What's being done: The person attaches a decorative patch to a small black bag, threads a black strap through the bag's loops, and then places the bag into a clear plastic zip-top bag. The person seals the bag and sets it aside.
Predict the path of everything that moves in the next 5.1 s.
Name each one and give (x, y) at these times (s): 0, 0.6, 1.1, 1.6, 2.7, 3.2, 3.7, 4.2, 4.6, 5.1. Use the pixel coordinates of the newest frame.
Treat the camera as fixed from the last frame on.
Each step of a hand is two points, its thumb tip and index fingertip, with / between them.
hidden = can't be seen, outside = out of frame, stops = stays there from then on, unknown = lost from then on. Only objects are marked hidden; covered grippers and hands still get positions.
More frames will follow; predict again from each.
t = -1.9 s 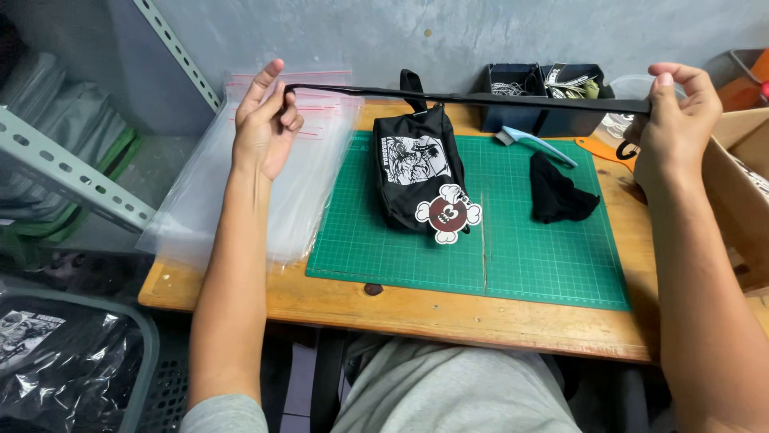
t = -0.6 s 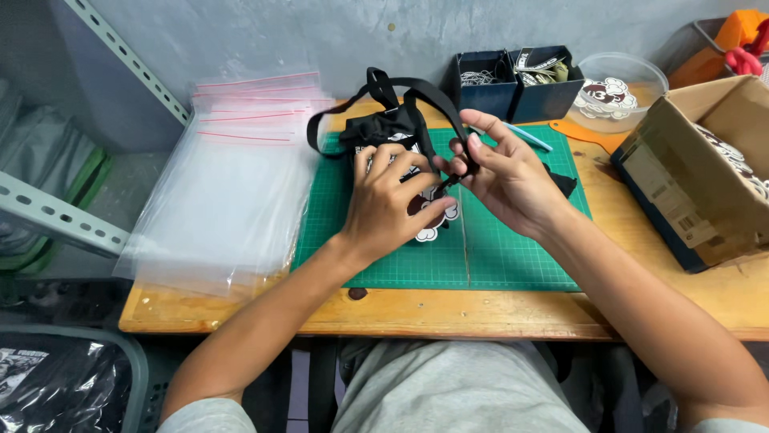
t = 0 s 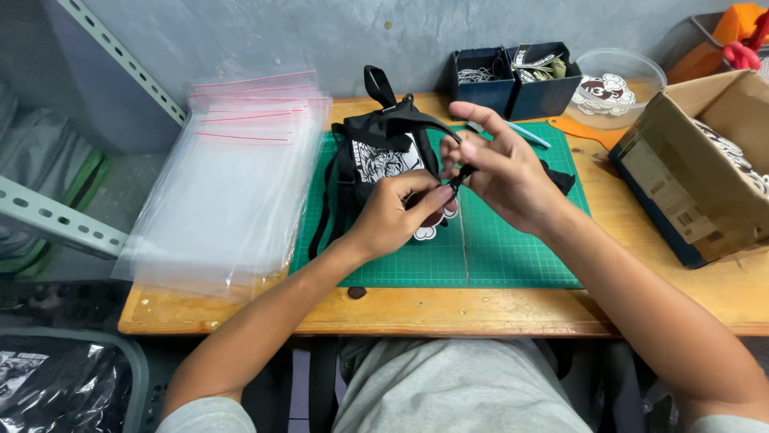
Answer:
black pouch with white print and skull tag: (387, 165) (388, 160) (388, 158) (385, 159) (380, 159) (384, 160) (375, 158) (374, 157) (390, 167) (402, 165)
black strap with clips: (390, 120) (395, 140) (391, 140) (397, 143) (396, 149) (396, 159) (399, 145) (403, 134) (420, 153) (415, 135)
left hand: (452, 191)/(443, 212) (427, 229)/(453, 188) (395, 199)/(423, 196) (416, 223)/(428, 220) (427, 215)/(424, 213) (434, 216)/(428, 219) (424, 204)/(417, 205) (434, 210)/(427, 207) (410, 165)/(412, 114) (329, 169)/(330, 162)
right hand: (463, 147)/(454, 105) (472, 187)/(461, 152) (459, 213)/(452, 191) (455, 222)/(445, 200) (445, 222)/(438, 202) (440, 221)/(439, 198) (430, 202)/(442, 176) (447, 189)/(454, 166) (450, 169)/(449, 166) (478, 160)/(473, 152)

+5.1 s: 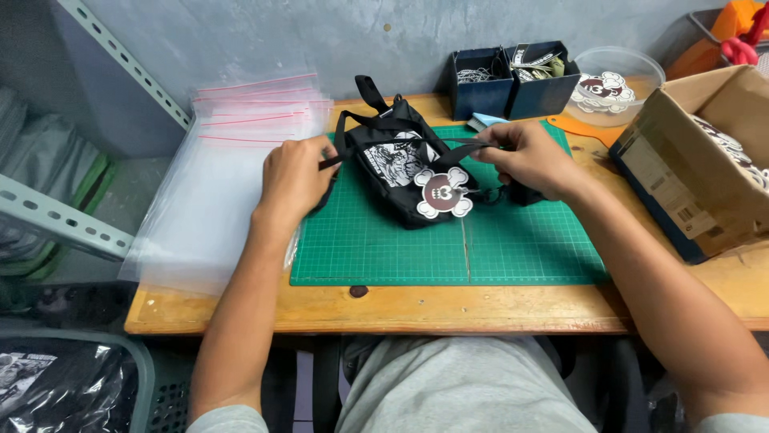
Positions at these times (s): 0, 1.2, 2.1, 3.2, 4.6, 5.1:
black pouch with white print and skull tag: (402, 165) (444, 164) (422, 216) (422, 216) (422, 217) (427, 210)
black strap with clips: (415, 135) (351, 133) (371, 85) (384, 122) (426, 146) (437, 106)
left hand: (331, 170)/(332, 163) (222, 93)/(228, 61) (228, 9)/(236, 10) (353, 93)/(358, 89) (358, 165)/(359, 177) (374, 153)/(376, 157)
right hand: (478, 159)/(472, 152) (505, 138)/(488, 108) (510, 151)/(501, 148) (395, 99)/(354, 82) (375, 66)/(379, 73) (382, 141)/(393, 141)

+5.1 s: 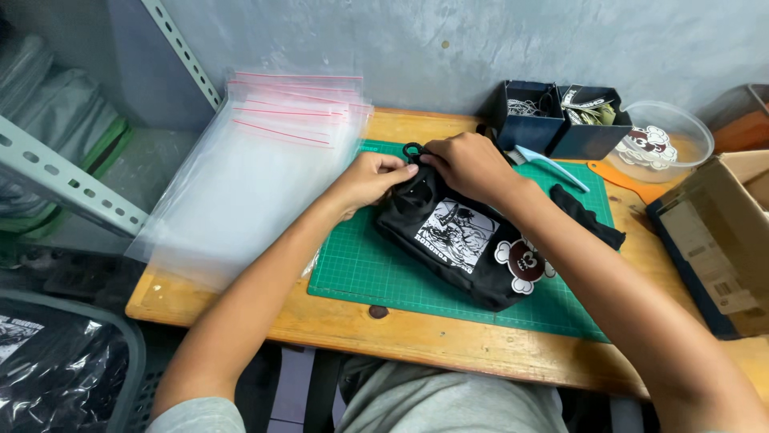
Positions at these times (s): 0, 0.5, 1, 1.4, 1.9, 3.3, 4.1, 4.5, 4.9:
black pouch with white print and skull tag: (459, 237) (458, 234) (455, 233) (437, 225) (443, 231) (442, 241) (430, 251) (424, 249) (424, 247)
black strap with clips: (490, 136) (488, 134) (485, 132) (510, 186) (515, 190) (444, 174) (440, 129) (443, 137) (447, 140)
left hand: (415, 170)/(415, 174) (416, 164)/(413, 159) (418, 163)/(418, 158) (403, 151)/(401, 149) (408, 157)/(409, 157) (410, 174)/(397, 135) (358, 165)/(354, 162) (351, 159)/(339, 161) (351, 138)/(361, 141)
right hand: (427, 161)/(438, 162) (425, 156)/(419, 150) (429, 160)/(431, 159) (424, 157)/(425, 156) (424, 154)/(430, 156) (420, 146)/(422, 145) (465, 145)/(462, 124) (491, 151)/(483, 122) (518, 206)/(541, 169)

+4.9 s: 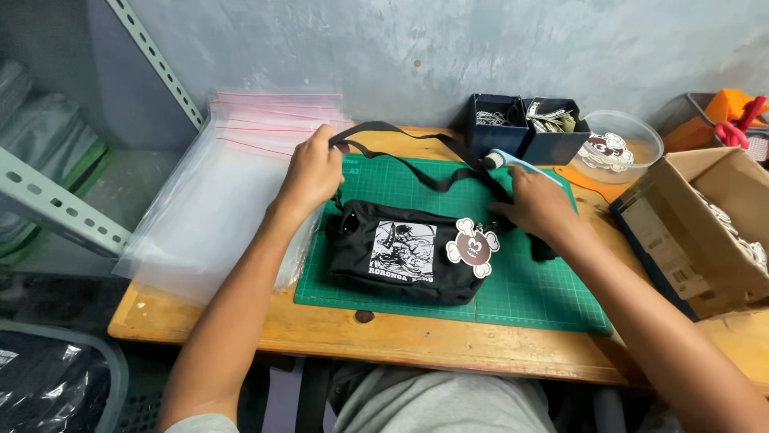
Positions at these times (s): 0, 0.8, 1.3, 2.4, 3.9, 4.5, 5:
black pouch with white print and skull tag: (406, 253) (417, 227) (422, 237) (415, 252) stops
black strap with clips: (423, 150) (433, 155) (426, 150) (402, 194) (412, 180) (417, 192) (421, 193)
left hand: (332, 151)/(341, 154) (339, 153)/(321, 152) (333, 122)/(343, 156) (354, 121)/(383, 175) (382, 179)/(387, 162) (388, 215)/(393, 185) (385, 203)/(392, 189)
right hand: (494, 210)/(512, 175) (532, 184)/(524, 163) (502, 193)/(499, 168) (456, 188)/(452, 179) (446, 202)/(437, 180) (448, 194)/(451, 189) (451, 196)/(446, 189)

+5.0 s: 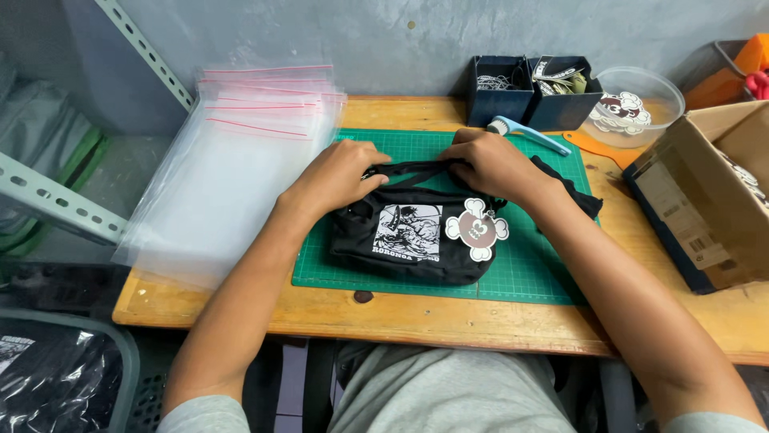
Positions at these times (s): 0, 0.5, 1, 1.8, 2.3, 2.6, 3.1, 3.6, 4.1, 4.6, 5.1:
black pouch with white print and skull tag: (411, 235) (411, 235) (411, 235) (411, 235) (417, 233) (412, 232) (409, 218) (427, 207) (429, 186) (431, 199) (425, 204)
black strap with clips: (418, 168) (420, 167) (422, 164) (417, 164) (468, 173) (517, 209) (509, 192) stops
left hand: (381, 180)/(388, 165) (384, 194)/(380, 186) (384, 179)/(383, 170) (394, 180)/(396, 149) (405, 182)/(397, 177) (407, 171)/(400, 172) (401, 158)/(394, 158) (406, 145)/(406, 155) (340, 165)/(369, 129) (410, 145)/(392, 169) (406, 156)/(404, 153)
right hand: (451, 170)/(445, 163) (450, 167)/(450, 149) (453, 168)/(448, 148) (438, 171)/(444, 163) (442, 194)/(443, 184) (441, 204)/(446, 202) (443, 150)/(420, 163) (448, 165)/(444, 172) (458, 139)/(453, 144) (450, 152)/(459, 169) (479, 136)/(478, 151)

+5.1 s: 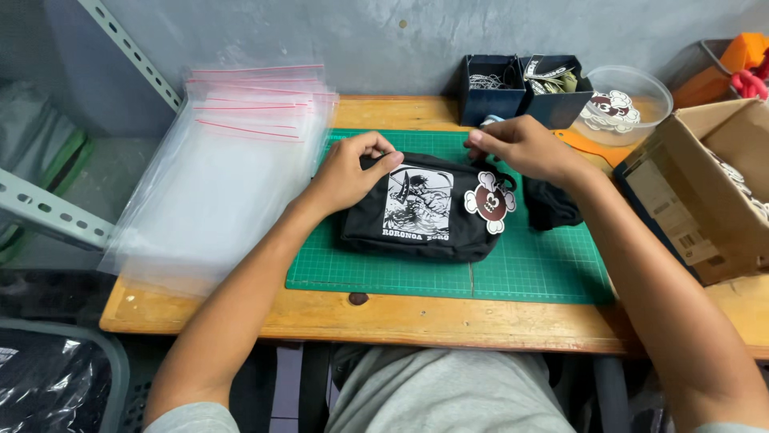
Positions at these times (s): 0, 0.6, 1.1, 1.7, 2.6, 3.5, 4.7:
black pouch with white print and skull tag: (419, 206) (436, 203) (429, 210) (431, 209) (438, 213) stops
clear plastic zip-top bag: (210, 201) (210, 201) (210, 201) (210, 201) (216, 206) (216, 176) (333, 87)
left hand: (400, 158)/(397, 154) (406, 148)/(402, 155) (409, 150)/(401, 162) (372, 167)/(368, 163) (273, 189)/(261, 183) (250, 159)/(249, 162) (344, 119)/(334, 136)
right hand: (473, 137)/(471, 152) (469, 161)/(472, 183) (466, 177)/(470, 191) (470, 164)/(473, 169) (304, 150)/(306, 150) (303, 126)/(303, 125) (376, 131)/(376, 141)

